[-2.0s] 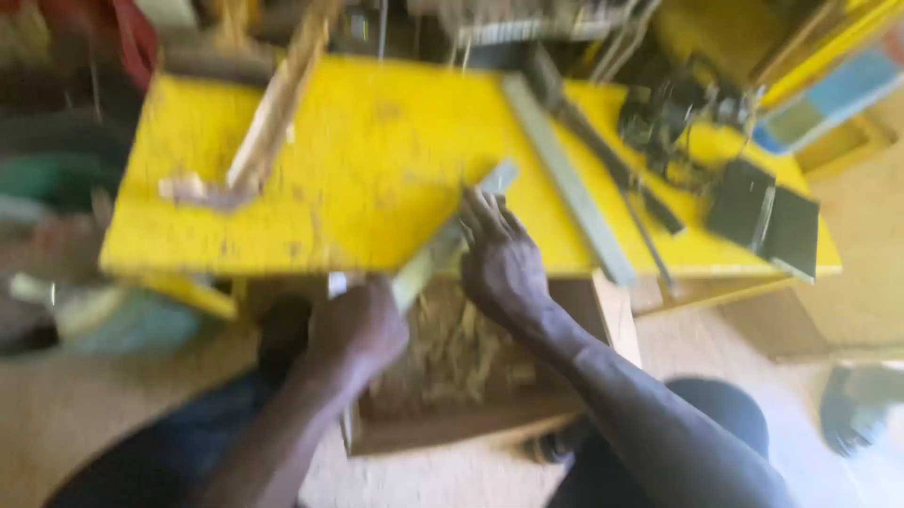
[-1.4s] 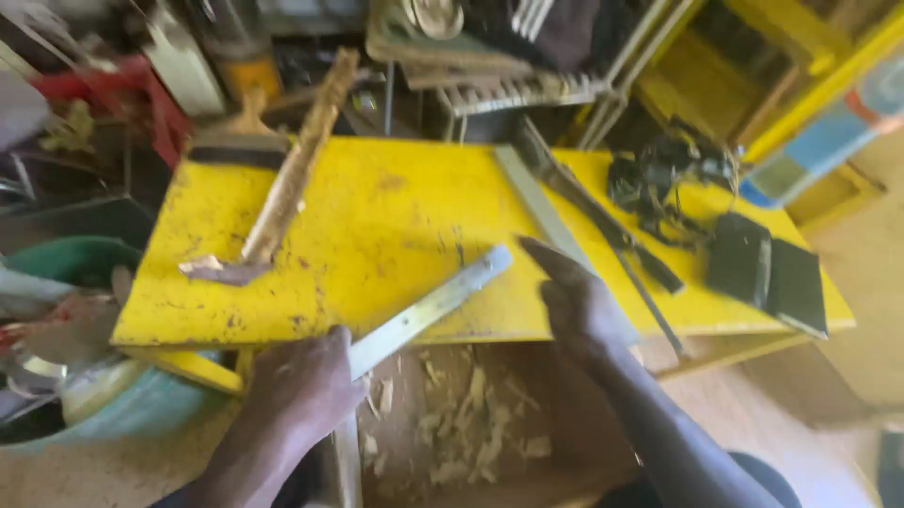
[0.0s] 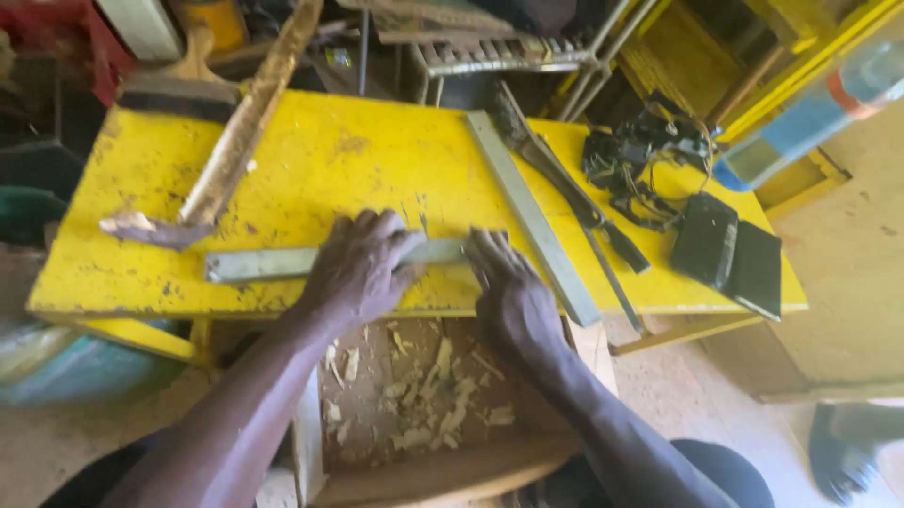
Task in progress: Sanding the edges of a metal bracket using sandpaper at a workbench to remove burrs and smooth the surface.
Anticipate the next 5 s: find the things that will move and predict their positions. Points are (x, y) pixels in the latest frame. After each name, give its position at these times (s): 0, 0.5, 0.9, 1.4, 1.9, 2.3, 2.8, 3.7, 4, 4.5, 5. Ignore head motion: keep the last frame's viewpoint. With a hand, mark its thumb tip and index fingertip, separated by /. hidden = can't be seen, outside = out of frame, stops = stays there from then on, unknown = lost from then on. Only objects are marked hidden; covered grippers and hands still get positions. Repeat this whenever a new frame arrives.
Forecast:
metal angle bracket with round stud: (346, 260) (351, 273) (358, 301) (406, 323) (384, 343) (388, 347) (401, 343) (362, 268) (376, 277) stops
plain metal angle bracket: (531, 216) (531, 216) (531, 216) (531, 216) (531, 216) (531, 216) (531, 216) (473, 236) (451, 199) (395, 145) (422, 160)
dark piece of sandpaper: (487, 246) (483, 254) (471, 257) (497, 241) (477, 227) (471, 232) (472, 220) (489, 247) (496, 257) (500, 299) (483, 307)
left hand: (417, 261)/(415, 240) (418, 267)/(413, 245) (421, 274)/(399, 248) (428, 243)/(430, 272) (437, 264)/(428, 290) (439, 258)/(427, 291) (447, 263)/(436, 292) (379, 194)/(367, 168) (415, 152)/(418, 155) (384, 122)/(413, 132) (438, 146)/(442, 139)
right hand: (496, 285)/(475, 233) (489, 302)/(470, 253) (439, 289)/(453, 266) (497, 233)/(504, 220) (458, 233)/(466, 219) (458, 228)/(461, 225) (466, 210)/(469, 227) (465, 257)/(487, 255) (470, 221)/(459, 245) (472, 247)/(455, 253) (465, 268)/(456, 296)

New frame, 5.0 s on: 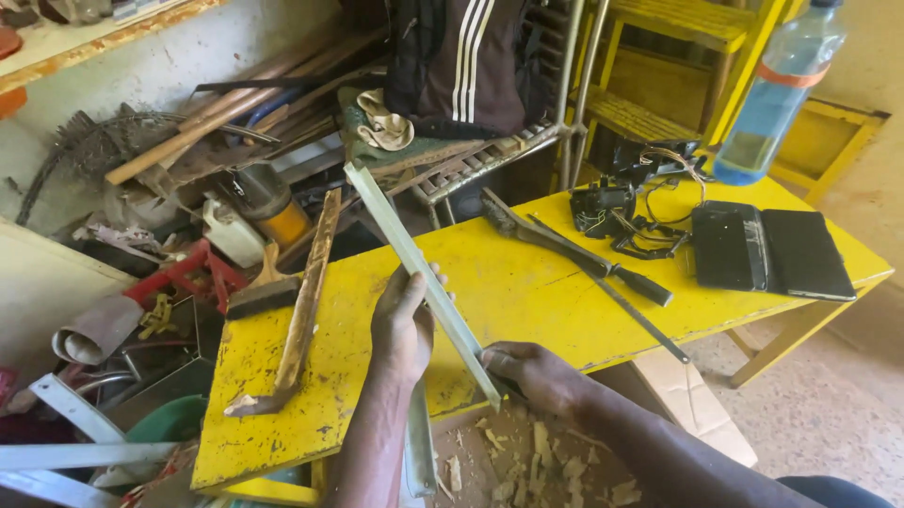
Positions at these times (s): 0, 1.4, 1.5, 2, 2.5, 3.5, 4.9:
plain metal angle bracket: (422, 279) (444, 265) (454, 262) (466, 264) (453, 272) (462, 263) (457, 266)
dark piece of sandpaper: (508, 384) (530, 314) (541, 314) (549, 305) (536, 307) (556, 300) (518, 353)
left hand: (420, 271)/(428, 261) (340, 274)/(353, 271) (329, 277)/(347, 268) (324, 296)/(314, 283) (292, 305)/(331, 305) (419, 343)/(427, 355) (444, 332)/(456, 346)
right hand: (481, 354)/(483, 380) (508, 256)/(496, 252) (515, 248)/(505, 251) (541, 235)/(522, 271) (526, 243)/(516, 272) (535, 226)/(515, 240) (478, 303)/(466, 296)

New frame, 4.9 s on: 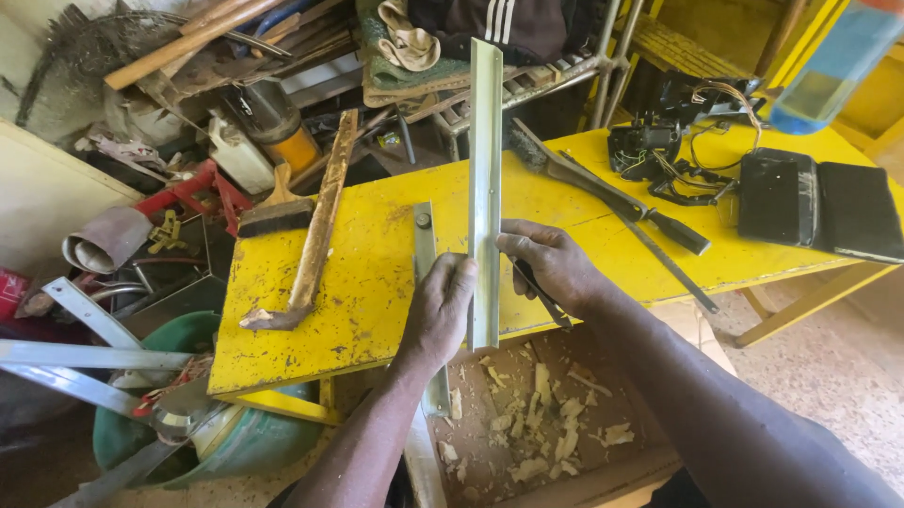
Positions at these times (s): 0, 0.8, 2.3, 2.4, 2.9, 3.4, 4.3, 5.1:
metal angle bracket with round stud: (429, 305) (429, 305) (438, 282) (437, 283) (440, 283) (442, 282) (442, 282) (451, 268)
plain metal angle bracket: (484, 198) (420, 229) (465, 272) (465, 273) (466, 275) (468, 274) stops
dark piece of sandpaper: (541, 292) (501, 285) hidden hidden hidden hidden hidden hidden
left hand: (468, 265)/(477, 281) (426, 236)/(422, 211) (427, 277)/(418, 271) (431, 278)/(419, 271) (436, 274)/(424, 266) (446, 269)/(440, 274) (451, 274)/(435, 273) (447, 259)/(432, 251)
right hand: (504, 238)/(490, 230) (457, 286)/(462, 264) (475, 325)/(488, 299) (477, 325)/(487, 294) (479, 324)/(484, 291) (497, 312)/(500, 309) (497, 344)/(501, 352) (500, 340)/(502, 348)

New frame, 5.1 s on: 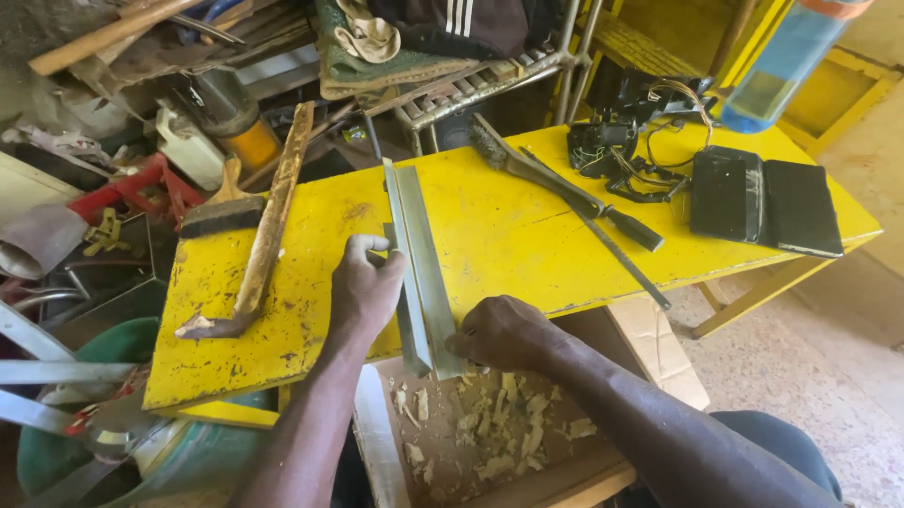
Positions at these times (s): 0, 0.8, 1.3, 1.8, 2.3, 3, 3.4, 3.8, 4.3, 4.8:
metal angle bracket with round stud: (407, 271) (431, 277) (429, 274) (430, 275) (433, 276) (445, 275) (474, 248) (468, 254) (474, 259) (471, 261)
dark piece of sandpaper: hidden hidden hidden hidden hidden hidden hidden (482, 292) (538, 279) hidden
left hand: (402, 261)/(388, 253) (430, 266)/(416, 260) (430, 269)/(409, 262) (432, 270)/(410, 256) (434, 266)/(413, 251) (416, 270)/(420, 261) (422, 274)/(429, 271) (421, 276)/(435, 277) (402, 253)/(399, 236) (430, 277)/(412, 268)
right hand: (458, 343)/(461, 351) (465, 334)/(464, 340) (462, 337)/(465, 344) (458, 333)/(457, 333) (455, 318)/(452, 309) (461, 312)/(457, 305) (492, 283)/(493, 270) (476, 299)/(483, 289) (535, 193)/(520, 216) (489, 273)/(494, 263)

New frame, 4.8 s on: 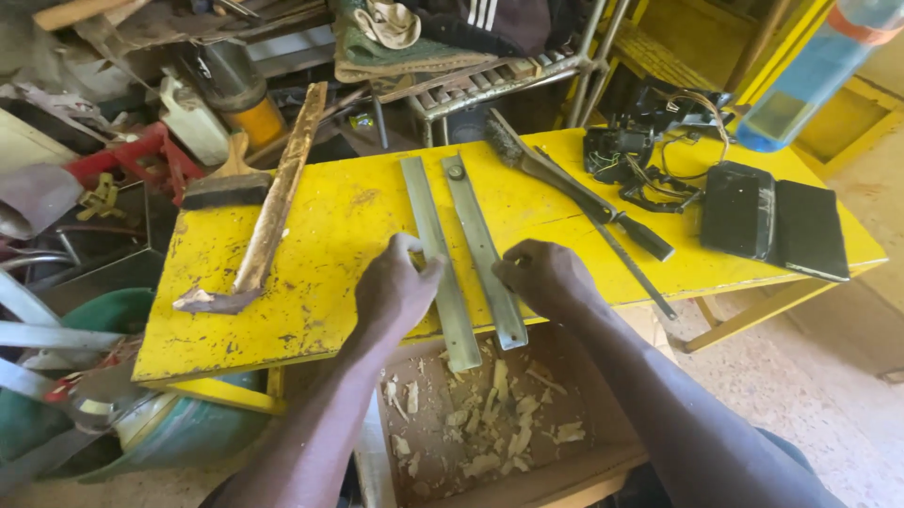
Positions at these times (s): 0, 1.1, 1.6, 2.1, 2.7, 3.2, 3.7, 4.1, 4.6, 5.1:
metal angle bracket with round stud: (483, 251) (467, 256) (464, 257) (465, 257) (464, 257) (460, 256) (457, 258) (457, 258) (455, 248) (454, 246)
plain metal angle bracket: (439, 264) (437, 259) (436, 256) (436, 254) (437, 256) (433, 256) (430, 257) (431, 253) (430, 248) (429, 246)
left hand: (441, 264)/(422, 253) (430, 266)/(418, 241) (428, 260)/(423, 243) (427, 267)/(425, 244) (427, 268)/(426, 242) (422, 268)/(422, 245) (436, 287)/(442, 274) (475, 363)/(457, 321) (469, 354)/(456, 328) (473, 346)/(455, 319)
right hand: (499, 264)/(504, 255) (481, 276)/(483, 264) (508, 231)/(509, 219) (482, 284)/(480, 265) (480, 281)/(480, 265) (470, 280)/(472, 263) (485, 255)/(480, 248) (489, 281)/(490, 279) (484, 296)/(477, 281) (479, 288)/(473, 273)

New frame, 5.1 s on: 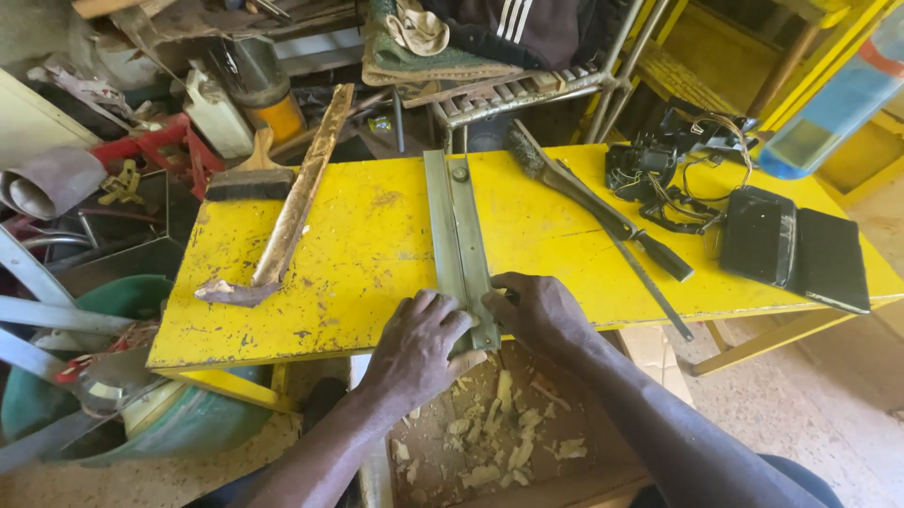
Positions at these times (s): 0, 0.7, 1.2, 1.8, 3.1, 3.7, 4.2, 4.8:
left hand: (484, 354)/(467, 325) (487, 358)/(473, 315) (485, 361)/(472, 314) (487, 352)/(459, 296) stops
right hand: (494, 296)/(489, 281) (491, 285)/(528, 237) (507, 271)/(507, 257) (483, 296)/(493, 294) (488, 286)/(501, 287) (483, 283)/(494, 284) (494, 268)/(515, 246) (522, 258)/(534, 222)

